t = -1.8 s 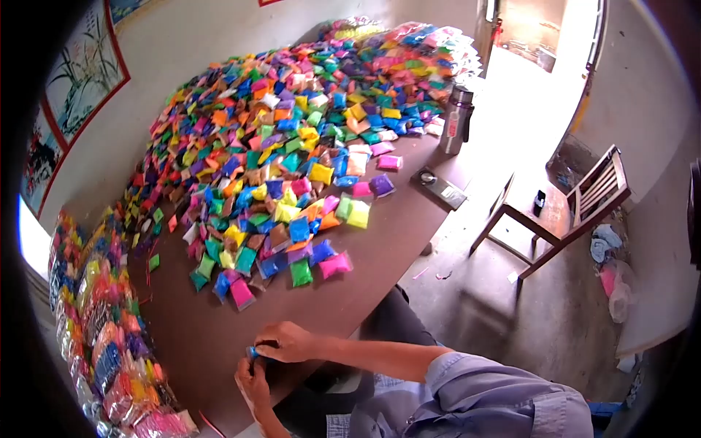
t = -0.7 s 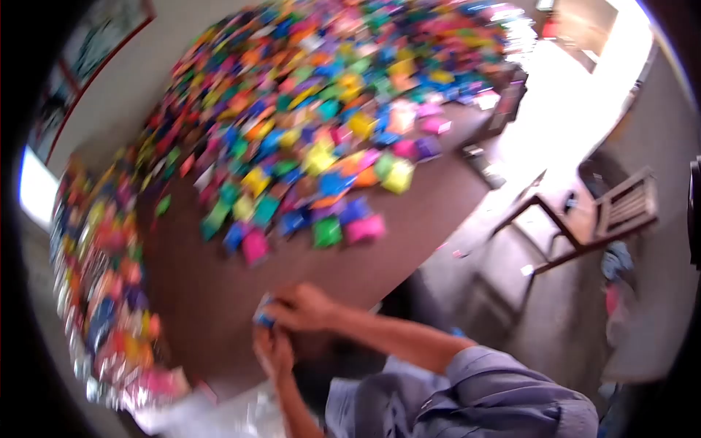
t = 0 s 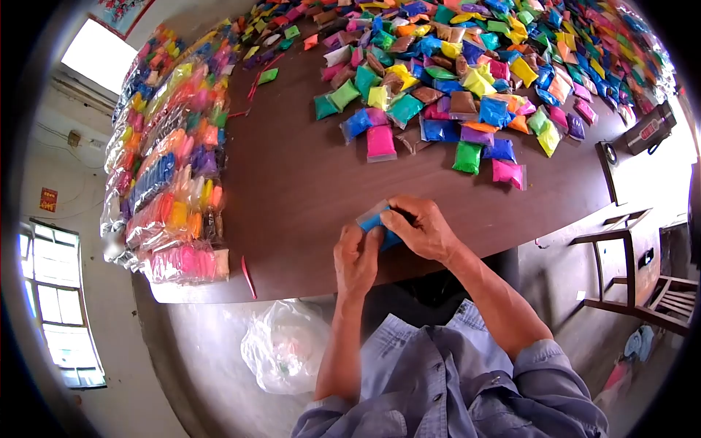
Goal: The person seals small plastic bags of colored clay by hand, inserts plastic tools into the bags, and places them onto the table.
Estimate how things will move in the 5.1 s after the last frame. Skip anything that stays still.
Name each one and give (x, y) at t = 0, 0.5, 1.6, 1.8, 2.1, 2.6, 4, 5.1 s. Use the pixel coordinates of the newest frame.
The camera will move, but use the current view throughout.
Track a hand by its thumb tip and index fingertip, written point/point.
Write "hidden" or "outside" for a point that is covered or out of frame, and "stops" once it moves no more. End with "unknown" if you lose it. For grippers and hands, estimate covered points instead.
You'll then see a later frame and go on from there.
small zip bag of blue clay: (379, 227) (383, 233) (377, 217) (377, 219) (381, 221) (385, 231) (370, 214) (358, 208)
left hand: (375, 230)/(372, 235) (368, 227)/(369, 228) (380, 227)/(370, 240) (379, 228)/(369, 241) (375, 224)/(372, 233) (373, 224)/(373, 220) (375, 227)/(368, 229) (342, 199)/(346, 208)
right hand: (386, 215)/(390, 220) (383, 221)/(384, 222) (384, 213)/(384, 215) (383, 213)/(383, 217) (386, 213)/(388, 216) (386, 215)/(383, 212) (382, 219)/(383, 203) (366, 191)/(363, 189)

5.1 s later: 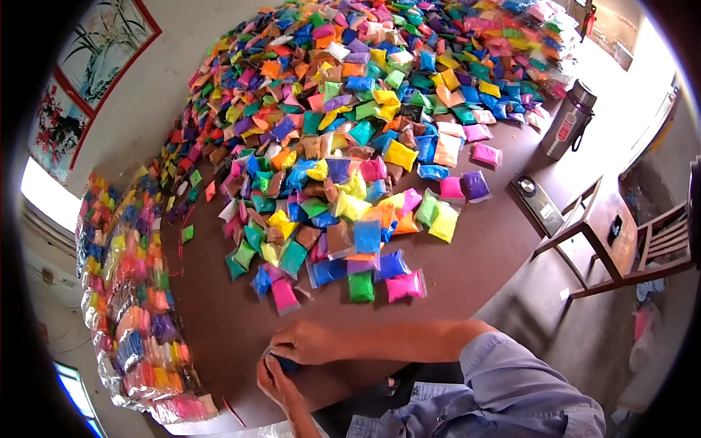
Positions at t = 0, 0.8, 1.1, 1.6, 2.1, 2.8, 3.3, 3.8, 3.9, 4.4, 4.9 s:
small zip bag of blue clay: (282, 361) (271, 289) (275, 287) (273, 296) (277, 303) (267, 330) (270, 343) (280, 347) stops
left hand: (267, 356)/(276, 358) (260, 291)/(270, 305) (266, 290)/(275, 303) (260, 293)/(271, 310) (261, 293)/(270, 306) (268, 339)/(278, 339) (276, 348)/(283, 347) (276, 349)/(281, 345) (274, 348)/(279, 344) (271, 349)/(279, 353) (275, 347)/(282, 347)
right hand: (278, 352)/(278, 348) (274, 287)/(273, 282) (278, 286)/(277, 282) (277, 292)/(275, 287) (276, 295)/(274, 291) (277, 324)/(273, 317) (277, 341)/(272, 336) (279, 342)/(277, 340) (278, 341)/(278, 340) (277, 343)/(279, 341) (277, 337)/(277, 335)

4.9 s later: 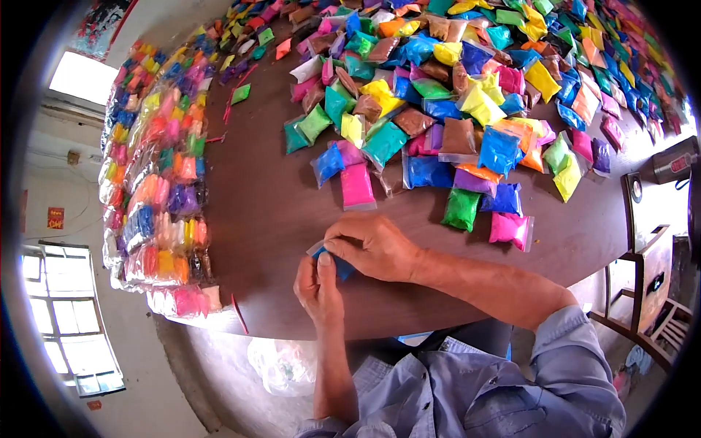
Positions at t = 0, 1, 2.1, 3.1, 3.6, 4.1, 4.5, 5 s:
small zip bag of blue clay: (331, 261) (329, 242) (331, 239) (333, 261) (333, 260) (338, 255) (360, 283) (355, 271)
left hand: (323, 255)/(330, 256) (328, 253)/(334, 254) (331, 255)/(333, 255) (319, 251)/(323, 252) (315, 251)/(319, 249) (329, 255)/(328, 254) (346, 283)/(345, 279) (353, 285)/(350, 282)
right hand: (333, 245)/(334, 241) (333, 240)/(329, 231) (333, 236)/(330, 231) (331, 251)/(330, 245) (331, 250)/(329, 245) (337, 256)/(338, 240) (369, 277)/(368, 261) (370, 274)/(372, 262)

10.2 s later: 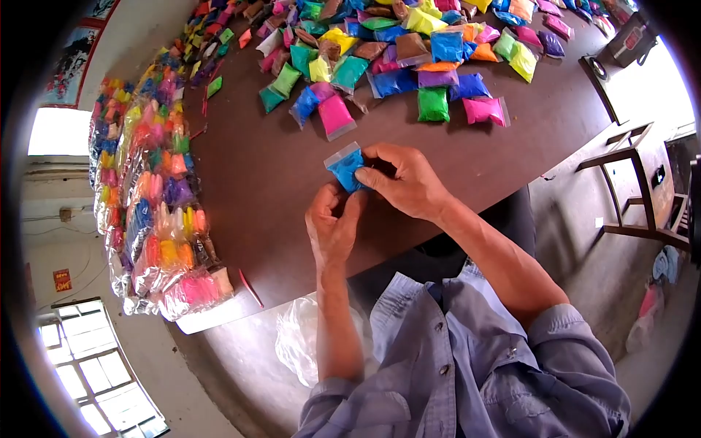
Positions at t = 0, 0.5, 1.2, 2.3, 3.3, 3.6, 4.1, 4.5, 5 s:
small zip bag of blue clay: (346, 168) (341, 174) (345, 181) (357, 189) (345, 178) (343, 174) stops
left hand: (360, 193)/(353, 182) (344, 189)/(349, 184) (345, 189)/(344, 190) (343, 187)/(341, 186) (345, 185)/(347, 184) (349, 186)/(349, 180) (354, 186)/(351, 179) (357, 189)/(351, 180) (348, 185)/(346, 181)

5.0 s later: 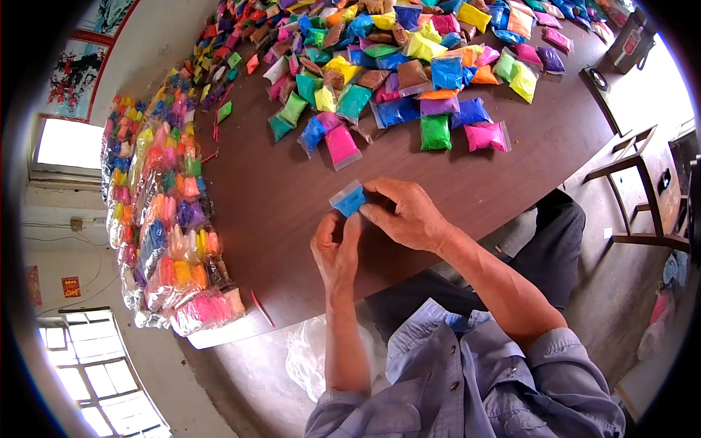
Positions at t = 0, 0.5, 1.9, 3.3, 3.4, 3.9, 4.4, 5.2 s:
small zip bag of blue clay: (349, 200) (350, 208) (360, 212) (361, 225) (361, 224) (364, 224) (360, 216) (350, 207)
right hand: (364, 209)/(362, 188) (366, 213)/(362, 198) (366, 206)/(365, 194) (367, 217)/(366, 204) (367, 217)/(365, 203) (369, 216)/(363, 205) (364, 211)/(363, 198) (365, 214)/(362, 192)

